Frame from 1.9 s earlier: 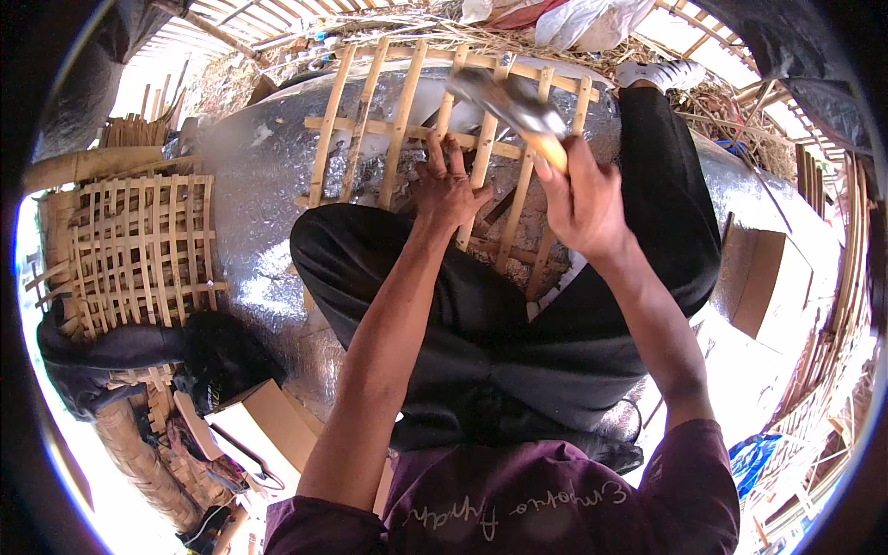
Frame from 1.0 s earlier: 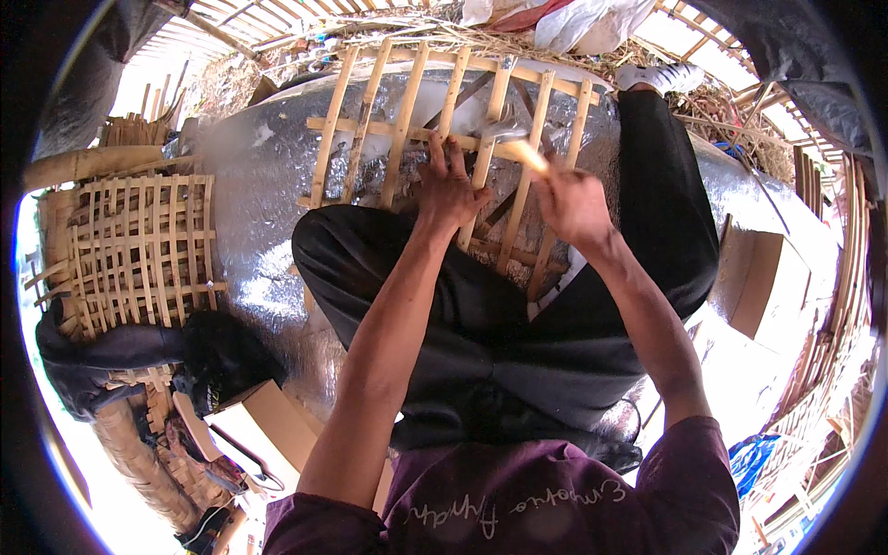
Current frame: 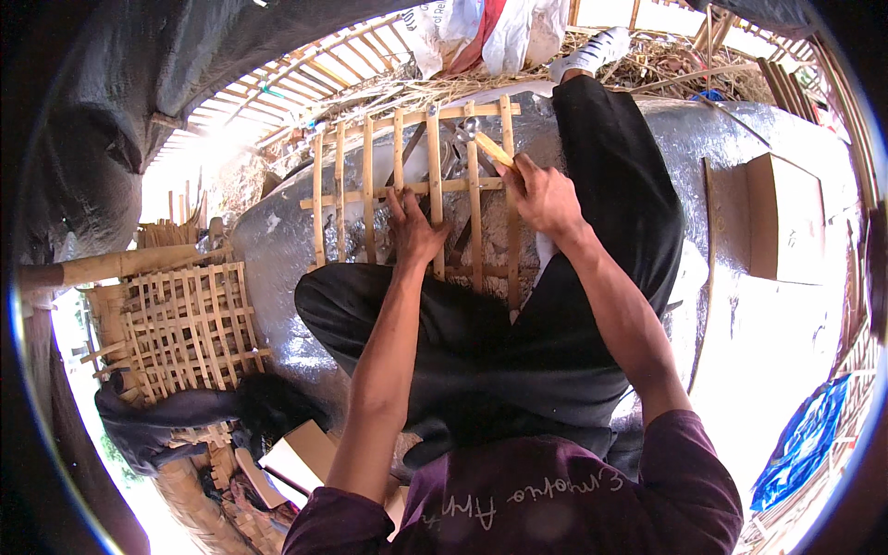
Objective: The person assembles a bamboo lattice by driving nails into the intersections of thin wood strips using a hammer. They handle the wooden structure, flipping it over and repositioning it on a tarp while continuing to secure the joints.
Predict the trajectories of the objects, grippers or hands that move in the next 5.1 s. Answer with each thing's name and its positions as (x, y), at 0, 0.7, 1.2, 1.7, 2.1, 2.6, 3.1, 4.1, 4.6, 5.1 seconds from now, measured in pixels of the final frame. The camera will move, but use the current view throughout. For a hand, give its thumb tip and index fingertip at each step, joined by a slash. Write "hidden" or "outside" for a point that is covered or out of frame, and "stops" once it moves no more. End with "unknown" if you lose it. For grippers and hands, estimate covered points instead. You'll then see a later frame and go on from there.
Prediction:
ball-peen hammer with wooden handle: (502, 158) (495, 165) (488, 177) (484, 178) (481, 174) (484, 182) (501, 174) (498, 177) (493, 147) (496, 183)
left hand: (448, 222)/(405, 188) (452, 217)/(414, 177) (456, 219)/(419, 179) (457, 210)/(420, 176) (417, 148)/(408, 140) (425, 134)/(417, 127) (426, 134)/(419, 130) stops
right hand: (505, 172)/(517, 169) (496, 178)/(510, 170) (493, 188)/(503, 180) (489, 189)/(502, 178) (487, 186)/(501, 178) (492, 193)/(501, 181) (488, 184)/(501, 174) (500, 186)/(510, 171) (480, 171)/(493, 159) (501, 192)/(514, 181)

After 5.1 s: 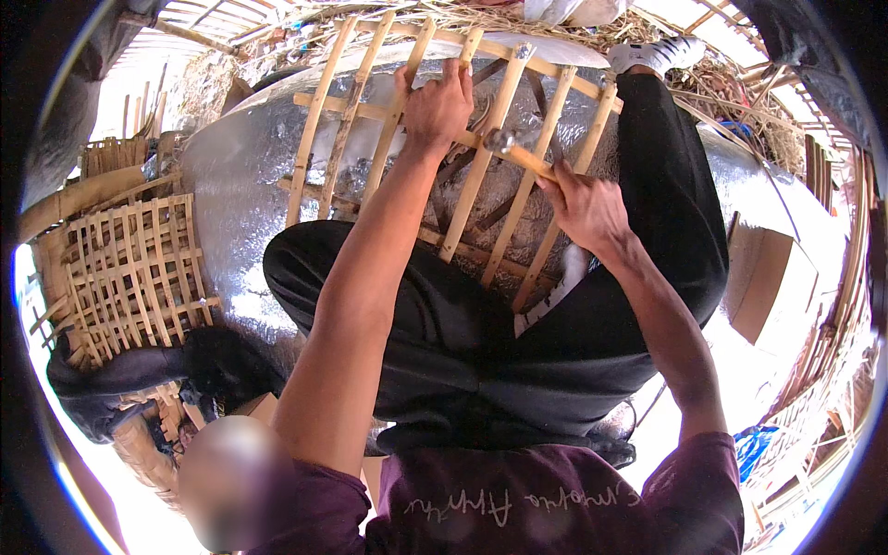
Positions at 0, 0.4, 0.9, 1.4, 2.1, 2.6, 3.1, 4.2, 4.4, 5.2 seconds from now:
ball-peen hammer with wooden handle: (538, 166) (572, 144) (561, 145) (515, 151) (526, 140) (536, 142) (538, 139) (529, 132) (529, 143) (535, 139)
bamboo lattice frame with diagonal braces: (444, 151) (440, 151) (427, 145) (427, 142) (427, 149) (423, 141) (423, 146) (432, 150) stops
left hand: (466, 75)/(457, 68) (465, 73)/(453, 65) (439, 67)/(431, 61) (445, 66)/(435, 63) (443, 69)/(432, 65) (437, 62)/(427, 56) (433, 72)/(423, 66) (446, 76)/(433, 68) (445, 75)/(431, 67) (450, 75)/(439, 70)
right hand: (544, 181)/(560, 170) (569, 160)/(581, 164) (561, 165)/(573, 169) (521, 166)/(539, 163) (529, 159)/(544, 152) (540, 164)/(555, 161) (542, 159)/(556, 160) (534, 157)/(547, 146) stops

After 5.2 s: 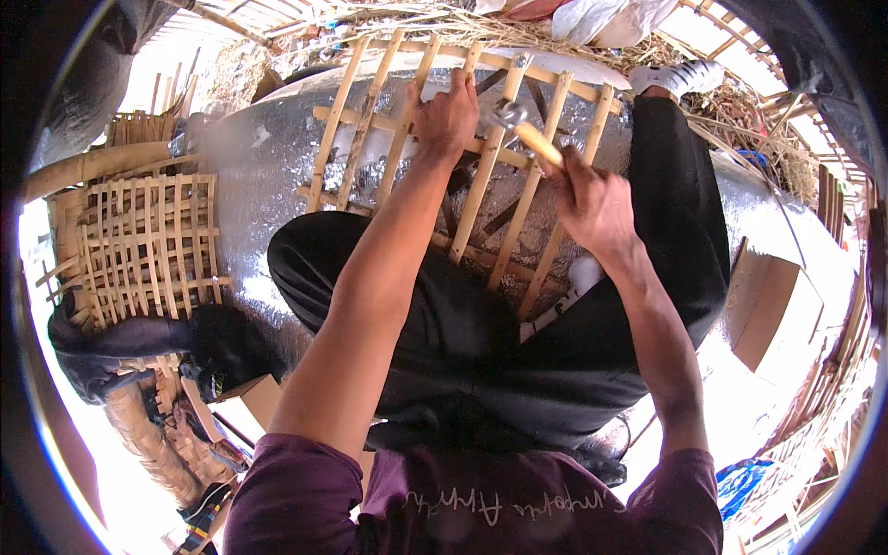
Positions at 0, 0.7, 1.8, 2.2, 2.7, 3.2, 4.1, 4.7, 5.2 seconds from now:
ball-peen hammer with wooden handle: (547, 150) (546, 143) (518, 141) (535, 168) (655, 142) (638, 140) (513, 176) (421, 326) (506, 268)
bamboo lattice frame with diagonal braces: (451, 160) (450, 161) (446, 154) (449, 151) (413, 126) (206, 73) (199, 409) (216, 383) (168, 364)
left hand: (473, 85)/(463, 80) (467, 86)/(457, 80) (467, 87)/(458, 74) (454, 86)/(444, 79) (395, 47)/(385, 33) unknown
right hand: (546, 171)/(559, 163) (545, 166)/(558, 159) (525, 164)/(543, 167) (526, 166)/(542, 169) (659, 136)/(637, 155) (642, 124)/(621, 147) (510, 187)/(521, 187) (420, 363)/(412, 356) (450, 292)/(467, 280)

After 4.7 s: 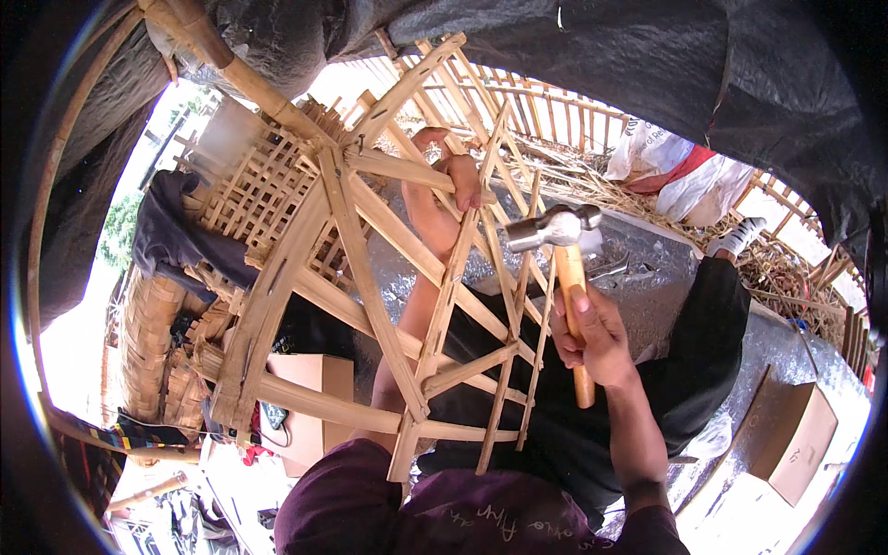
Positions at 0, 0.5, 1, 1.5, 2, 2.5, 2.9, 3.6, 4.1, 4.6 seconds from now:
ball-peen hammer with wooden handle: (572, 284) (602, 293) (751, 217) (747, 112) (788, 170) (810, 230) (765, 263) (644, 303) (694, 332) (691, 352)
bamboo lattice frame with diagonal braces: (409, 277) (375, 246) (424, 176) (471, 203) (530, 189) (573, 191) (581, 166) (535, 187) (620, 225) (613, 295)
bunch of short bamboo strips: hidden hidden hidden hidden (506, 319) (506, 319) (506, 319) (506, 319) (506, 319) (474, 291)
left hand: (396, 163)/(432, 127) (337, 169)/(347, 128) (312, 167)/(313, 142) (355, 179)/(358, 153) (323, 238)/(347, 223) (369, 239)/(406, 214) (305, 118)/(322, 107) outside (445, 295)/(443, 284) (494, 318)/(506, 299)
right hand: (571, 295)/(547, 319) (570, 300)/(577, 303) (670, 201)/(724, 177) (653, 163)/(704, 107) (722, 165)/(758, 153) (760, 208)/(787, 216) (735, 231)/(744, 241) (643, 271)/(637, 276) (694, 300)/(696, 306) (693, 319)/(697, 321)

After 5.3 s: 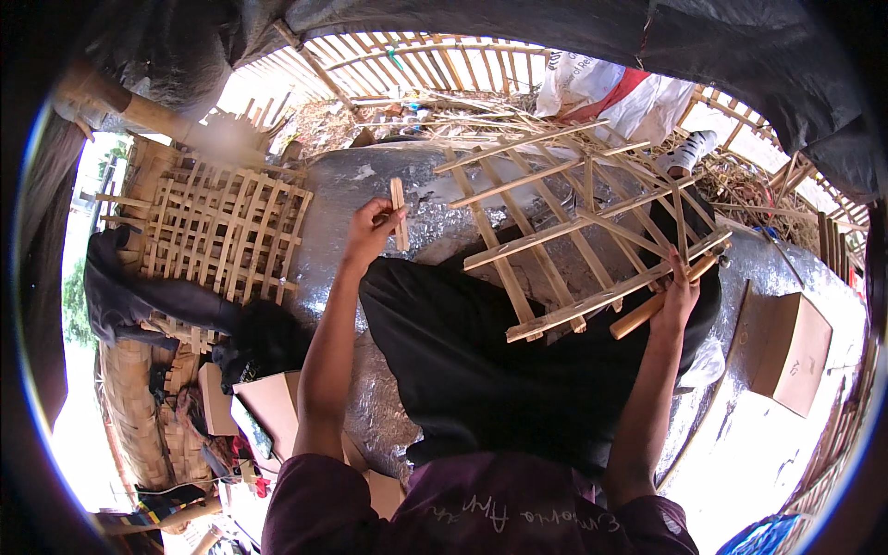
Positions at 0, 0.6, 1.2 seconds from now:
bunch of short bamboo strips: (400, 214) (423, 200) (425, 202)
left hand: (405, 212)/(401, 213) (425, 199)/(423, 197) (425, 199)/(424, 196)

